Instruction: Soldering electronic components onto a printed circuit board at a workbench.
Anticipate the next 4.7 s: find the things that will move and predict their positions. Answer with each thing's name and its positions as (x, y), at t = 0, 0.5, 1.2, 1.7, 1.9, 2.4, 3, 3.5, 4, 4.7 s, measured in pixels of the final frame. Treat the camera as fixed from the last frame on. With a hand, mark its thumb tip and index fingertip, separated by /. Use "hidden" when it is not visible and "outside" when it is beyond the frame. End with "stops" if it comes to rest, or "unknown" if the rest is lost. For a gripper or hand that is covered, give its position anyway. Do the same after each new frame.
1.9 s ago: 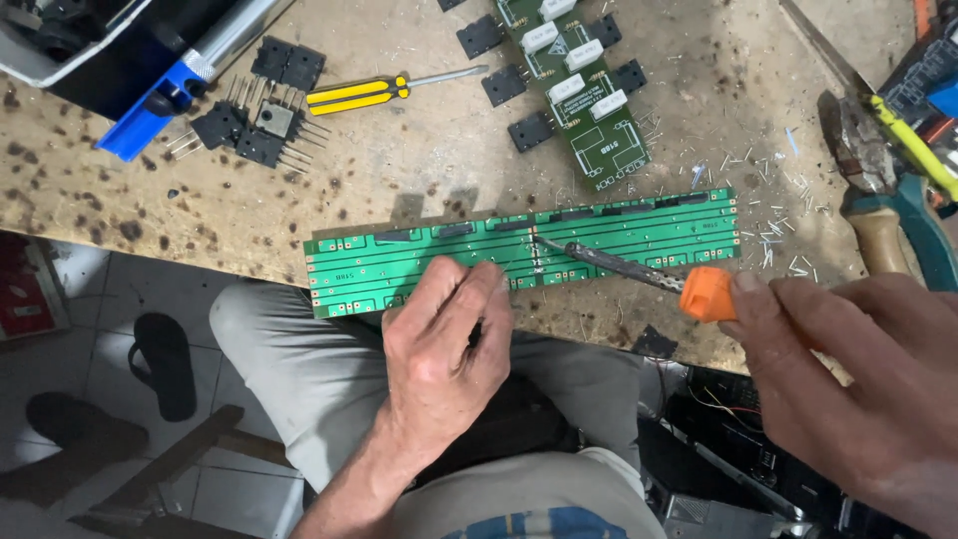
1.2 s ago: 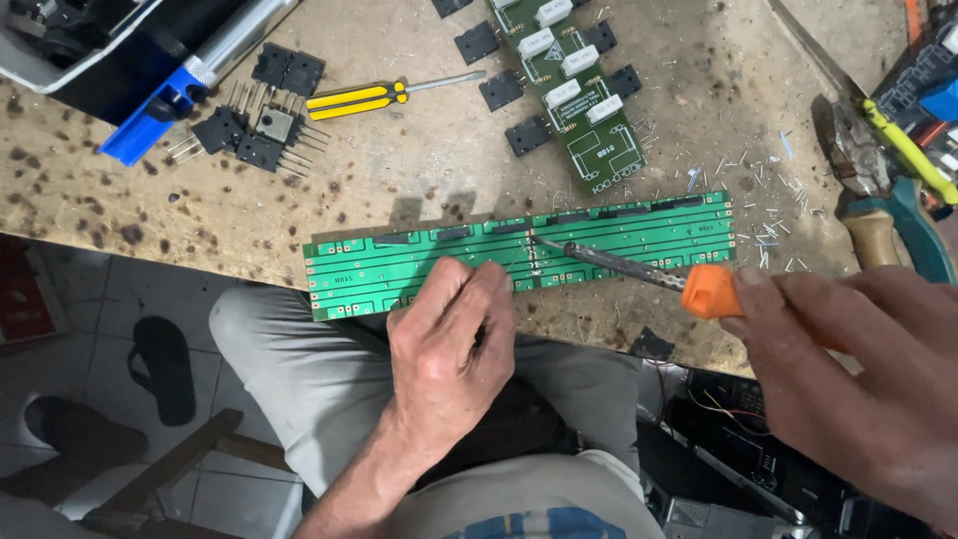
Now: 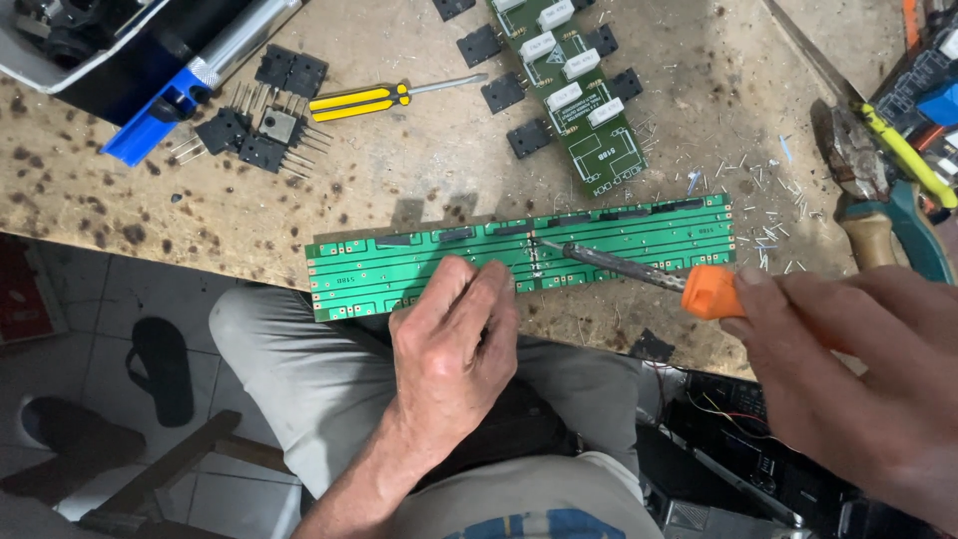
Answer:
left hand: (492, 276)/(502, 274) (497, 272)/(509, 275) (497, 273)/(512, 270) (500, 271)/(515, 268) (502, 269)/(514, 268) (503, 269)/(518, 273) (505, 266)/(520, 266) stops

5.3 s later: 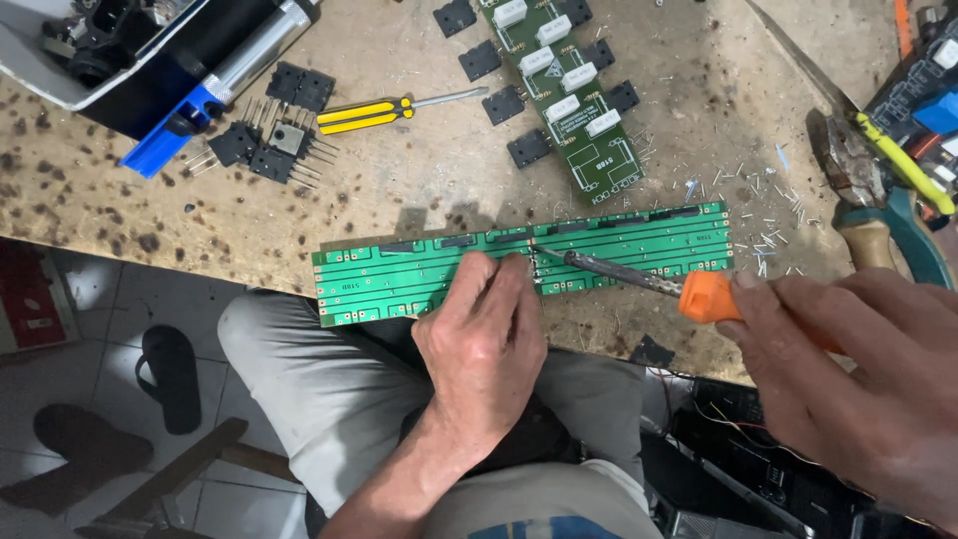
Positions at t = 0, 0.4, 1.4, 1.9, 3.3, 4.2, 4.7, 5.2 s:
thin solder wire: hidden hidden (502, 312) (510, 352) (518, 263) stops
left hand: (502, 266)/(525, 283) (504, 262)/(525, 274) (472, 348)/(464, 319) (483, 364)/(475, 336) (500, 283)/(490, 276) (506, 282)/(496, 276) stops
right hand: (742, 355)/(732, 286) (740, 348)/(741, 289) (734, 347)/(733, 286) (733, 331)/(735, 292) (736, 344)/(735, 283) (738, 345)/(738, 284) (736, 348)/(732, 285) (739, 353)/(730, 289)

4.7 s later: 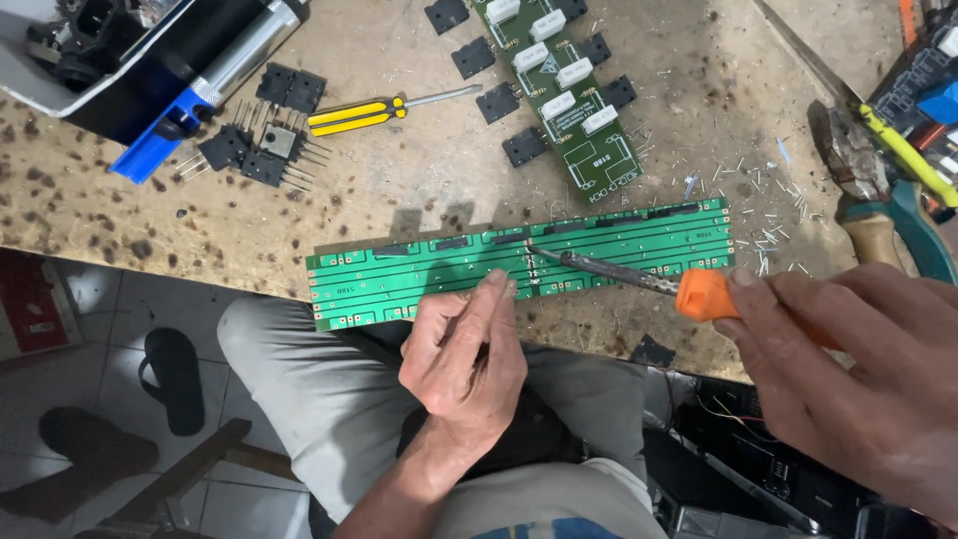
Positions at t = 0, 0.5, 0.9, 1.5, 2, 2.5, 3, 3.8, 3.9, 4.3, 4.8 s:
orange-handled soldering iron: (699, 295) (699, 295) (701, 297) (730, 303) (721, 333) (795, 329) (776, 327) (699, 290) stops
thin solder wire: (516, 264) (517, 264) (518, 265) (593, 334) (655, 391) (640, 402) (462, 293) (500, 271) stops
left hand: (502, 282)/(495, 279) (506, 281)/(496, 278) (505, 280)/(498, 277) (493, 316)/(480, 310) (643, 405)/(638, 389) (606, 417)/(609, 407) (443, 320)/(445, 313) (467, 303)/(470, 302) stops
right hand: (736, 348)/(732, 286) (739, 353)/(729, 289) (741, 356)/(736, 290) (757, 350)/(771, 298) (670, 390)/(662, 365) (678, 372)/(683, 330) (805, 366)/(813, 303) (727, 334)/(723, 265) (728, 334)/(722, 264) (734, 337)/(725, 257) (725, 329)/(724, 261)

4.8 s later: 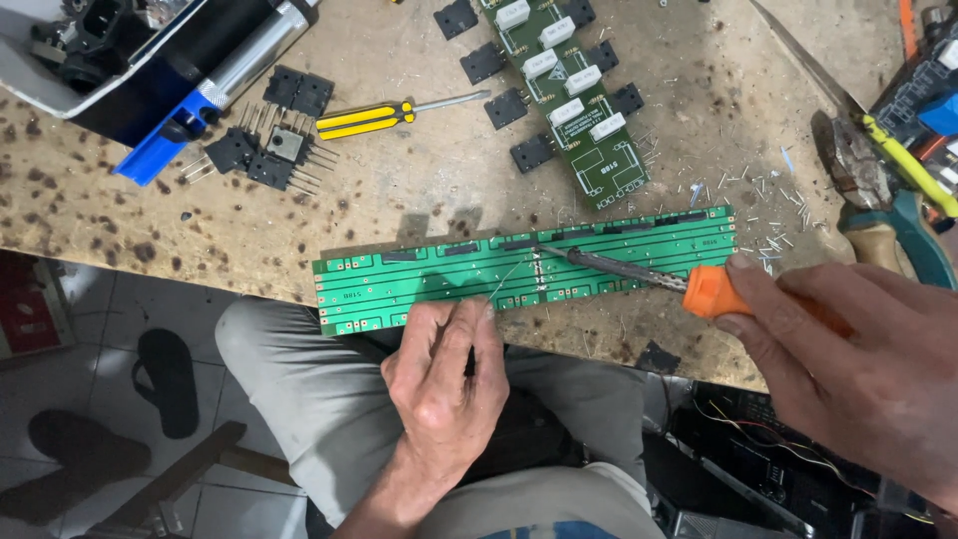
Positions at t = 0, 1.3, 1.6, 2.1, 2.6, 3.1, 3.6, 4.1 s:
thin solder wire: (509, 274) (516, 268) (517, 268) (518, 267) (521, 268) (524, 264) stops
left hand: (478, 305)/(480, 304) (489, 293)/(497, 292) (490, 289)/(498, 290) (490, 288)/(497, 289) (494, 284)/(503, 284) (497, 284)/(506, 277) (496, 281)/(515, 282) (501, 279)/(517, 279)

